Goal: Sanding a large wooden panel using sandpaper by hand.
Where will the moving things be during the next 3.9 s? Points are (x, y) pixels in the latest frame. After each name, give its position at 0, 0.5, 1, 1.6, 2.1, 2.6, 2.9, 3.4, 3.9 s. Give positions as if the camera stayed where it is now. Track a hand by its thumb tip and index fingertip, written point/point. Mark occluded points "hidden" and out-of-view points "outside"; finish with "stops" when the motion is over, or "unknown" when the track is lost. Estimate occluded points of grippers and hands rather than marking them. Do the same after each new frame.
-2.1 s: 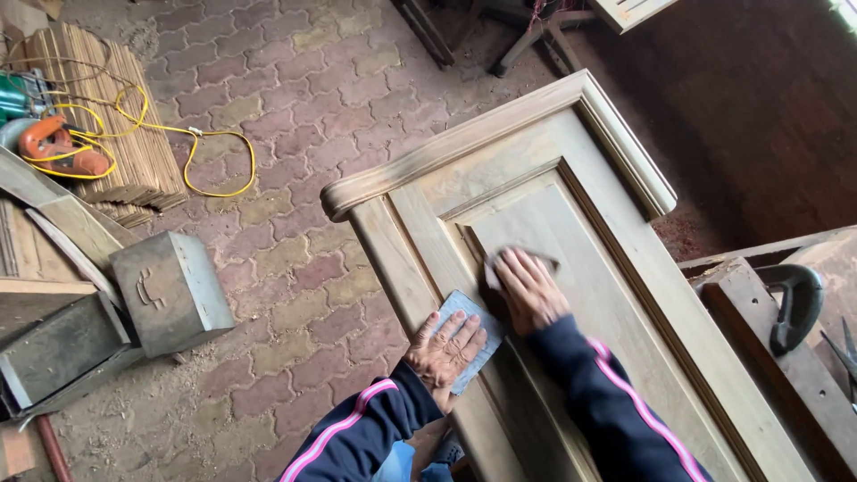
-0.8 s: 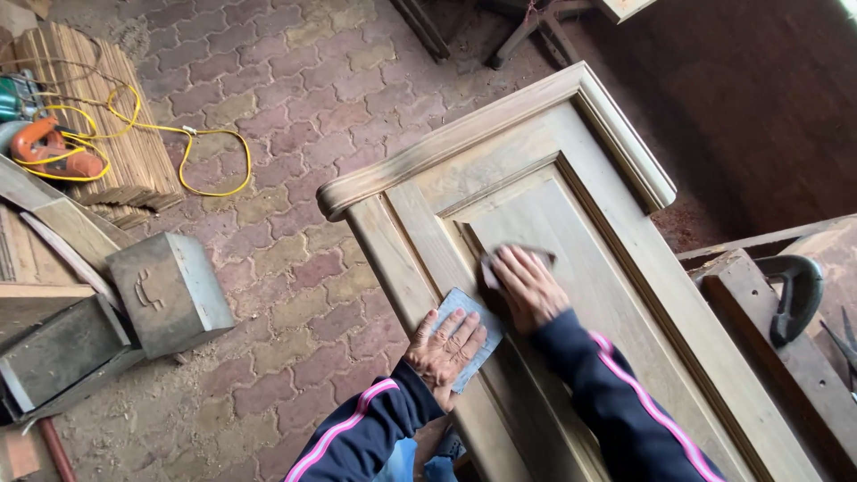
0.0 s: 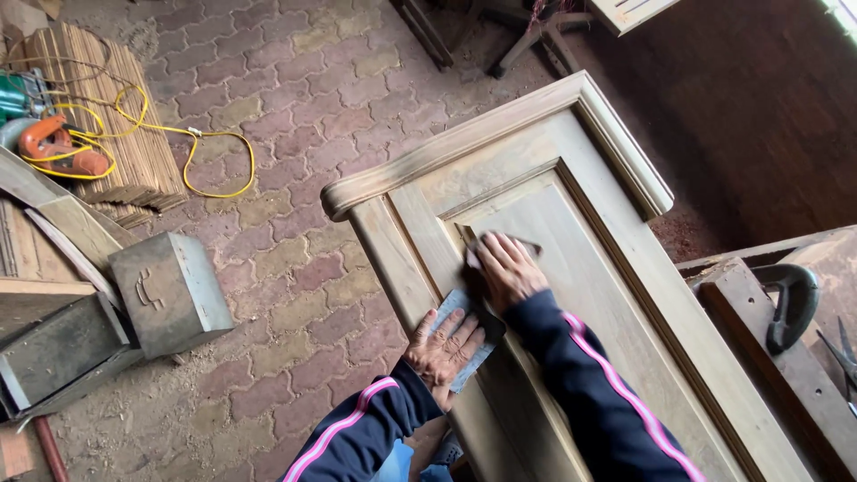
light blue sandpaper sheet: (461, 337) (465, 336) (463, 332) (467, 323) (476, 302) (475, 299) (474, 305) (559, 223) (556, 232)
folded brown sandpaper piece: (501, 252) (603, 402) (497, 225) (541, 280) outside outside outside outside (640, 427)
left hand: (462, 382)/(477, 330) (468, 368)/(481, 326) (467, 380)/(480, 325) (468, 363)/(487, 316) (484, 338)/(493, 300) (478, 337)/(488, 299) (478, 340)/(490, 301) (538, 254)/(578, 229) (534, 272)/(574, 245)
right hand: (485, 272)/(481, 247) (586, 416)/(584, 386) (481, 250)/(479, 223) (520, 296)/(526, 272) outside outside outside outside (627, 418)/(650, 419)

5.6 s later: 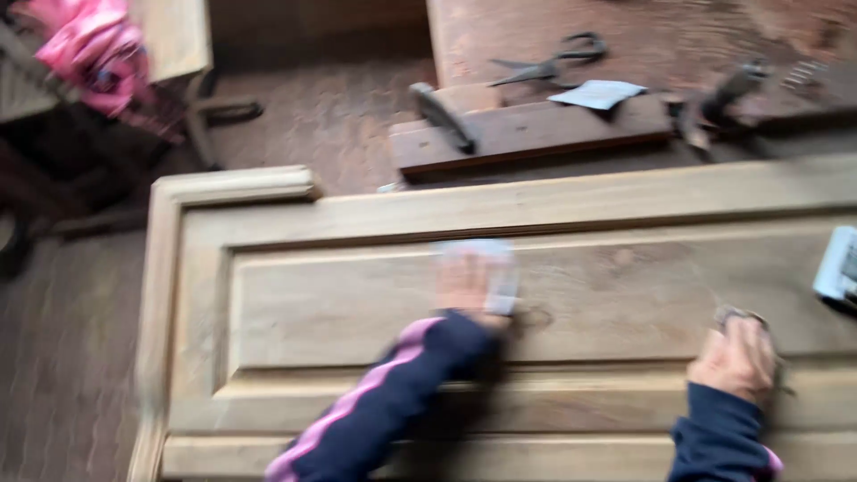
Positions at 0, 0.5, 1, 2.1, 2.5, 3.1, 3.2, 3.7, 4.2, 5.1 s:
light blue sandpaper sheet: (479, 274) (271, 287) (382, 312) (255, 349) stops
folded brown sandpaper piece: (745, 335) hidden hidden (308, 284) (271, 289) (319, 289) (312, 289) (301, 285) (293, 284) (294, 286)
left hand: (502, 307)/(480, 262) (312, 292)/(284, 265) (405, 341)/(391, 299) (293, 366)/(256, 330) stops

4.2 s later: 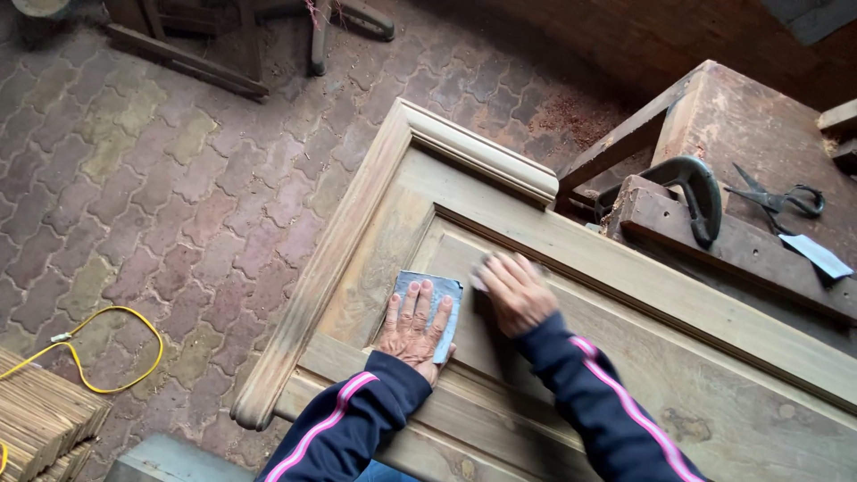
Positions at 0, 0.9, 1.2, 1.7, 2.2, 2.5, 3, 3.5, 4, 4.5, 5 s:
light blue sandpaper sheet: (427, 312) (427, 315) (426, 311) (440, 304) (608, 346) (494, 274) (514, 395) (505, 394) (508, 395) (508, 397) (485, 358)
folded brown sandpaper piece: (505, 273) (519, 280) (666, 355) (565, 298) (777, 434) (787, 437) (546, 294) (534, 292) (520, 283) (574, 318) (606, 311)
left hand: (453, 347)/(449, 299) (453, 348)/(448, 299) (452, 346)/(449, 298) (470, 330)/(462, 287) (567, 334)/(590, 316) (536, 299)/(512, 261) (533, 438)/(533, 395) (522, 434)/(525, 392) (521, 434)/(527, 391) (525, 437)/(526, 392) (498, 384)/(498, 344)
right hand: (489, 289)/(481, 266) (505, 290)/(500, 269) (642, 348)/(640, 335) (554, 306)/(545, 289) (763, 436)/(761, 428) (772, 438)/(773, 430) (529, 309)/(526, 288) (518, 308)/(509, 284) (509, 298)/(492, 276) (565, 331)/(541, 310) (589, 322)/(585, 303)

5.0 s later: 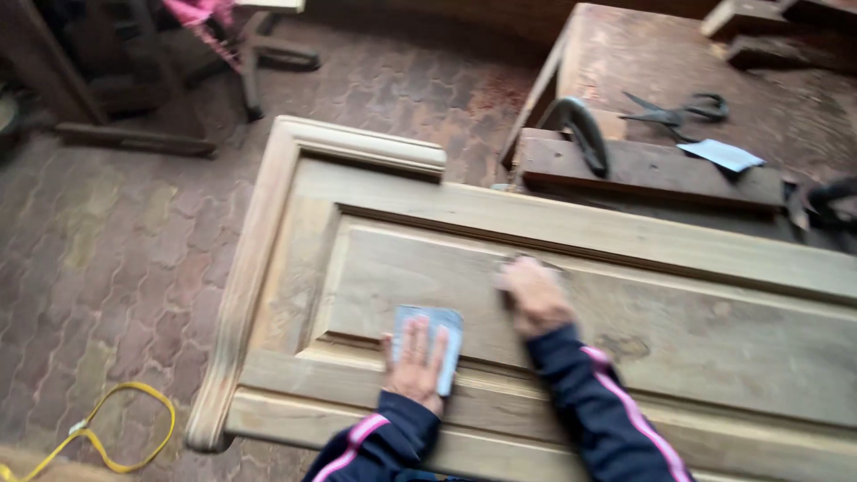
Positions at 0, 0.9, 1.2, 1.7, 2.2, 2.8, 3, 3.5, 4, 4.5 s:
light blue sandpaper sheet: (427, 345) (373, 264) (372, 261) (373, 257) (375, 255) (375, 255) (380, 266) (372, 267) (381, 261) (375, 260)
folded brown sandpaper piece: (529, 274) (668, 302) (566, 283) (582, 285) (734, 380) (598, 348) (496, 348) (446, 345) (456, 347) (571, 380)
left hand: (445, 367)/(437, 329) (410, 291)/(386, 252) (405, 290)/(383, 251) (406, 286)/(382, 246) (407, 284)/(383, 243) (408, 287)/(389, 243) (401, 301)/(393, 254) (385, 303)/(391, 265) (383, 274)/(390, 252) (380, 279)/(390, 257)
right hand: (517, 289)/(508, 271) (639, 297)/(652, 289) (542, 290)/(555, 274) (578, 292)/(583, 286) (723, 373)/(723, 369) (567, 351)/(581, 336) (473, 363)/(488, 337) (430, 359)/(441, 334) (441, 360)/(452, 338) (533, 380)/(544, 361)

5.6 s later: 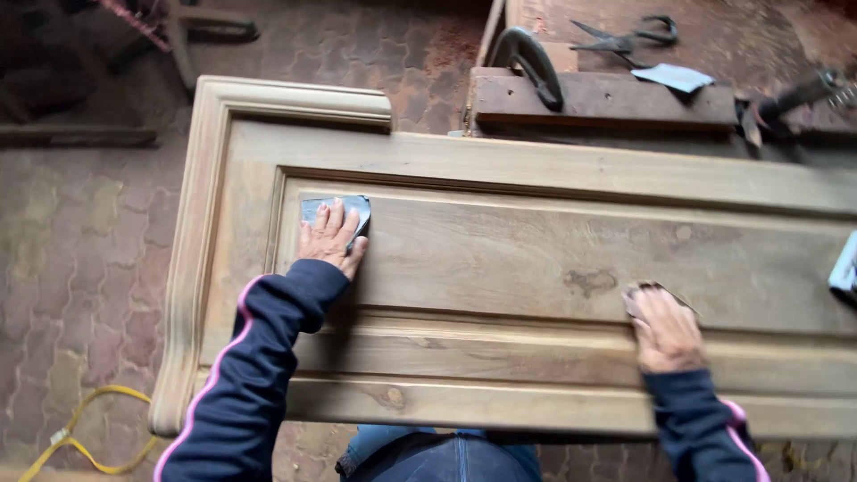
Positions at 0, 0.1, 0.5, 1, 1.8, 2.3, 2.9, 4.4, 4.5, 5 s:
light blue sandpaper sheet: (336, 221) (343, 238) (415, 360) (431, 366) (425, 366) (425, 363) (422, 365) (422, 366) (423, 363) (431, 362)
folded brown sandpaper piece: (656, 305) (668, 310) (666, 300) (429, 255) (512, 269) (365, 250) (408, 256) (487, 287) (411, 276) (374, 290)
left hand: (366, 244)/(356, 213) (382, 257)/(361, 224) (460, 359)/(417, 338) (470, 362)/(429, 342) (465, 362)/(424, 343) (465, 361)/(426, 340) (464, 360)/(422, 341) (463, 361)/(419, 345) (466, 364)/(421, 344) (478, 373)/(439, 352)
right hand: (633, 320)/(634, 295) (652, 329)/(653, 302) (654, 323)/(643, 295) (445, 273)/(413, 268) (521, 279)/(487, 276) (390, 275)/(357, 267) (421, 276)/(390, 271) (498, 302)/(467, 297) (427, 299)/(395, 295) (387, 308)/(356, 306)

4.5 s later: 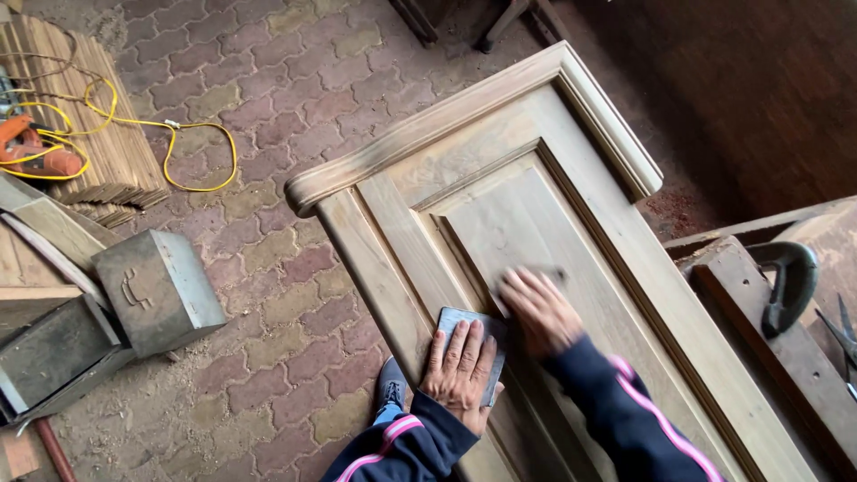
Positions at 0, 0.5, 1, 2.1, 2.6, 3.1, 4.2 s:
folded brown sandpaper piece: (528, 288) (492, 266) (487, 258) (546, 305) (567, 338) (666, 395) (621, 416)
left hand: (497, 391)/(487, 338) (490, 407)/(483, 359) (493, 407)/(482, 369) (498, 393)/(490, 341) (490, 395)/(489, 336) (490, 383)/(497, 331) (502, 371)/(504, 329)
right hand: (515, 315)/(502, 286) (483, 287)/(469, 259) (478, 279)/(464, 254) (535, 326)/(524, 298) (547, 355)/(542, 326) (639, 401)/(641, 376) (600, 436)/(608, 406)

